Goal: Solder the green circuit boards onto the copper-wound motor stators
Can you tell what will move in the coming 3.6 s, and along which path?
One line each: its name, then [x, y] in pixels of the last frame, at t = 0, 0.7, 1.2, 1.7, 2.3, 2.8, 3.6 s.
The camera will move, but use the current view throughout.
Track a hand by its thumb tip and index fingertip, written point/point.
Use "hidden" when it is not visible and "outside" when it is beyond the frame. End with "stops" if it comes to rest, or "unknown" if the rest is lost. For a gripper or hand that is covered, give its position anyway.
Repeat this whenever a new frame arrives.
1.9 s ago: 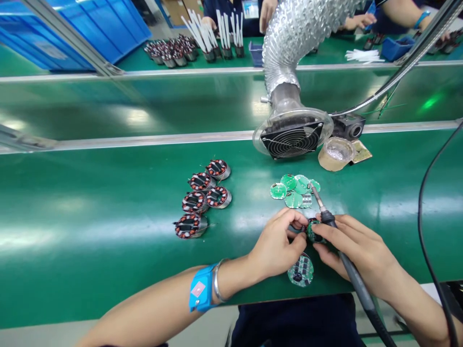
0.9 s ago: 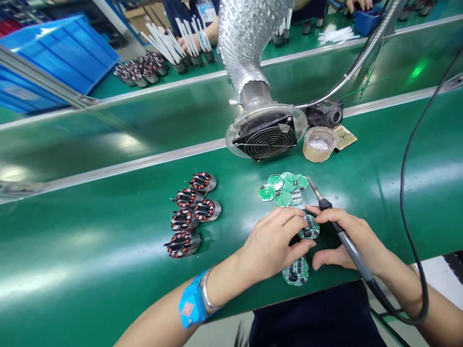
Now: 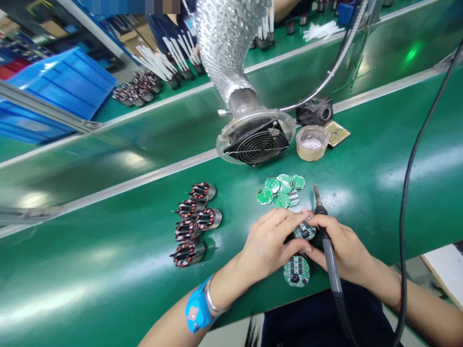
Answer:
soldering iron: [329, 253] [338, 246] [337, 242] [338, 240] [337, 241] [336, 243] [352, 242]
left hand: [311, 246]/[309, 213] [297, 228]/[293, 228] [299, 236]/[297, 227] [296, 219]/[296, 229] [295, 235]/[296, 222] [291, 225]/[297, 229] [321, 311]/[319, 235]
right hand: [307, 241]/[307, 223] [308, 239]/[313, 223] [305, 237]/[315, 220] [305, 238]/[318, 221] [305, 238]/[317, 222] [308, 238]/[313, 224] [320, 235]/[323, 222]

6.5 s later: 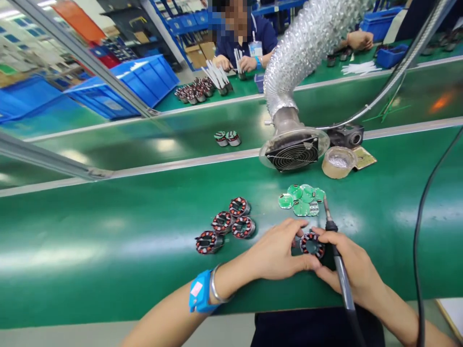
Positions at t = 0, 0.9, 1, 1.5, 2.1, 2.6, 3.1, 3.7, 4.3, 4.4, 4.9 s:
soldering iron: [340, 264] [350, 263] [350, 262] [351, 262] [347, 268] [350, 271] [351, 269] [346, 258] [382, 292] [387, 313] [370, 318]
copper-wound motor stator: [311, 246] [322, 247] [322, 248] [323, 245] [323, 247] [319, 246] [320, 244] stops
round green circuit board: [286, 201] [286, 201] [286, 201] [287, 203] [311, 236] [326, 249] [323, 245] stops
left hand: [320, 266]/[312, 225] [306, 254]/[302, 243] [297, 264]/[301, 250] [286, 206]/[285, 206] [319, 237]/[300, 247] [309, 244]/[310, 242] [315, 254]/[313, 250] [321, 250]/[314, 249] [317, 249]/[315, 251] stops
right hand: [317, 258]/[318, 241] [329, 257]/[326, 246] [329, 257]/[326, 246] [329, 257]/[327, 244] [312, 252]/[318, 244] [340, 260]/[322, 250] [335, 253]/[318, 244] [330, 244]/[318, 243] [371, 286]/[356, 253] [378, 303]/[359, 274] [365, 308]/[345, 291]

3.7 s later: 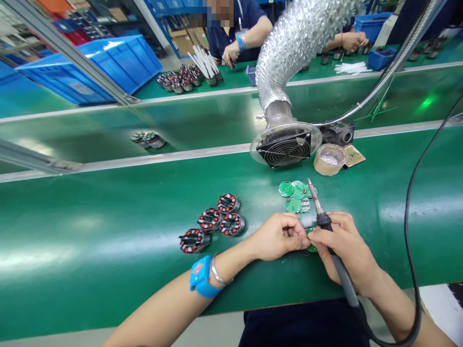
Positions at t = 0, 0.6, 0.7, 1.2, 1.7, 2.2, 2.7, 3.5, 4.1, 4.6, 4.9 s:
soldering iron: [334, 253] [367, 284] [372, 304] [355, 310] [372, 302] [346, 268] [350, 264] [336, 280] [378, 315] [375, 312] [385, 304]
left hand: [311, 246]/[303, 245] [306, 245]/[304, 247] [305, 245]/[304, 248] [304, 244]/[302, 248] [304, 244]/[302, 249] [290, 255]/[292, 256] [316, 258]/[308, 253] [306, 248]/[303, 251] [306, 250]/[307, 256] [305, 248]/[306, 256] [303, 247]/[305, 256]
right hand: [319, 240]/[307, 239] [357, 279]/[344, 248] [363, 295]/[346, 269] [351, 300]/[332, 285] [367, 305]/[349, 284] [321, 252]/[316, 245] [324, 250]/[319, 244] [323, 260]/[309, 245] [373, 309]/[354, 290] [363, 298]/[345, 284] [372, 292]/[359, 274]

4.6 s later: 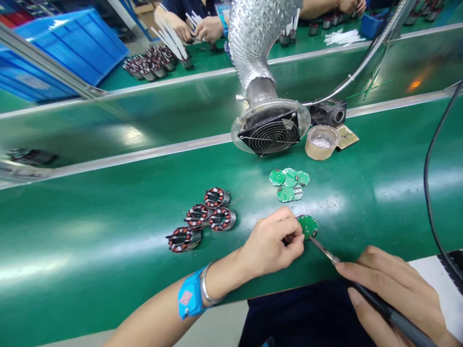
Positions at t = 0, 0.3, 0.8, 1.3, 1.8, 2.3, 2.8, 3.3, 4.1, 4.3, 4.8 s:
soldering iron: [369, 293] [379, 286] [339, 250] [341, 242] [324, 244] [368, 258] [373, 254] [373, 266] [369, 176] [348, 232] [331, 234]
round green circuit board: [307, 227] [307, 227] [306, 227] [305, 227] [302, 225] [305, 225] [304, 225] [304, 225] [305, 225] [304, 226] [299, 221]
left hand: [298, 236]/[300, 243] [296, 235]/[298, 244] [291, 239]/[303, 233] [313, 231]/[298, 232] [303, 225]/[292, 229] [294, 224]/[294, 228] [293, 225]/[293, 228] [293, 224]/[293, 228] [294, 223]/[293, 226] [295, 241]/[297, 216] [296, 229]/[298, 219]
right hand: [357, 280]/[338, 269] [366, 274]/[352, 259] [314, 235]/[304, 229] [317, 231]/[307, 220] [309, 225]/[292, 216] [350, 250]/[328, 224] [348, 253]/[329, 243] [346, 254]/[325, 251] [346, 166]/[340, 151] [319, 235]/[317, 225] [308, 217]/[296, 220]

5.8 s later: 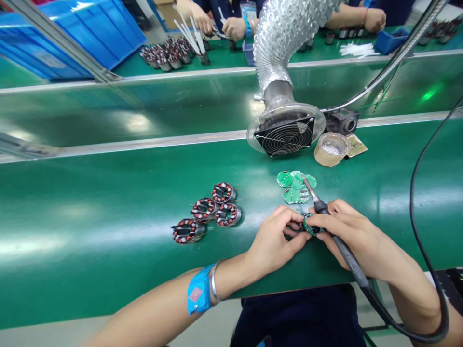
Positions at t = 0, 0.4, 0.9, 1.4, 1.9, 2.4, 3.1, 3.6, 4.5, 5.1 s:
soldering iron: [341, 246] [339, 239] [349, 235] [332, 246] [328, 249] [341, 248] [343, 249] [351, 249] [345, 244] [356, 237]
copper-wound motor stator: [309, 226] [313, 225] [321, 229] [324, 228] [324, 227] [315, 227] [318, 227] [325, 228] [309, 231] [270, 206]
round green circuit board: [310, 225] [314, 225] [323, 228] [326, 228] [326, 225] [317, 227] [320, 226] [327, 227] [310, 230] [270, 204]
left hand: [306, 236]/[304, 226] [305, 234]/[302, 220] [321, 250]/[312, 234] [311, 238]/[319, 220] [319, 238]/[316, 220] [305, 232]/[301, 223] [302, 222]/[304, 229] [313, 236]/[310, 231] [310, 249]/[316, 213] [246, 227]/[242, 203]
right hand: [327, 231]/[307, 224] [321, 234]/[307, 221] [313, 247]/[323, 216] [312, 238]/[321, 220] [314, 238]/[317, 214] [310, 239]/[322, 218] [309, 242]/[323, 220] [314, 241]/[329, 217] [311, 249]/[323, 220] [329, 230]/[336, 212]

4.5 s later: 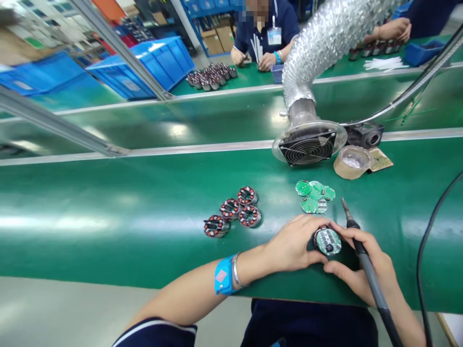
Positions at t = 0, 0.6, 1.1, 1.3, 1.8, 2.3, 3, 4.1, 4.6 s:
soldering iron: [365, 262] [378, 257] [333, 270] [342, 269] [361, 268] [357, 268] [361, 267] [364, 267] [389, 272]
copper-wound motor stator: [327, 242] [291, 212] stops
round green circuit board: [328, 241] [291, 210] stops
copper-wound motor stator: [250, 216] [252, 216] [306, 251] [317, 252] [333, 250] [332, 249] [336, 248] [337, 245] [340, 246]
round green circuit board: [310, 205] [310, 205] [310, 205] [310, 205] [310, 205] [310, 205] [310, 205] [312, 217] [346, 238]
round green circuit board with black chips: [321, 206] [321, 206] [321, 206] [321, 206] [321, 206] [321, 206] [321, 206] [319, 216] [323, 215]
left hand: [327, 261]/[335, 226] [264, 231]/[263, 207] [308, 266]/[312, 252] [305, 250]/[315, 236] [303, 255]/[306, 244] [295, 225]/[292, 231] [297, 222]/[290, 229] [311, 223]/[302, 220] [328, 225]/[326, 234]
right hand: [327, 262]/[341, 234] [347, 245]/[355, 227] [311, 268]/[314, 245] [318, 264]/[321, 242] [333, 261]/[338, 238] [335, 261]/[334, 239] [338, 258]/[337, 236] [340, 258]/[342, 233] [352, 253]/[353, 241]

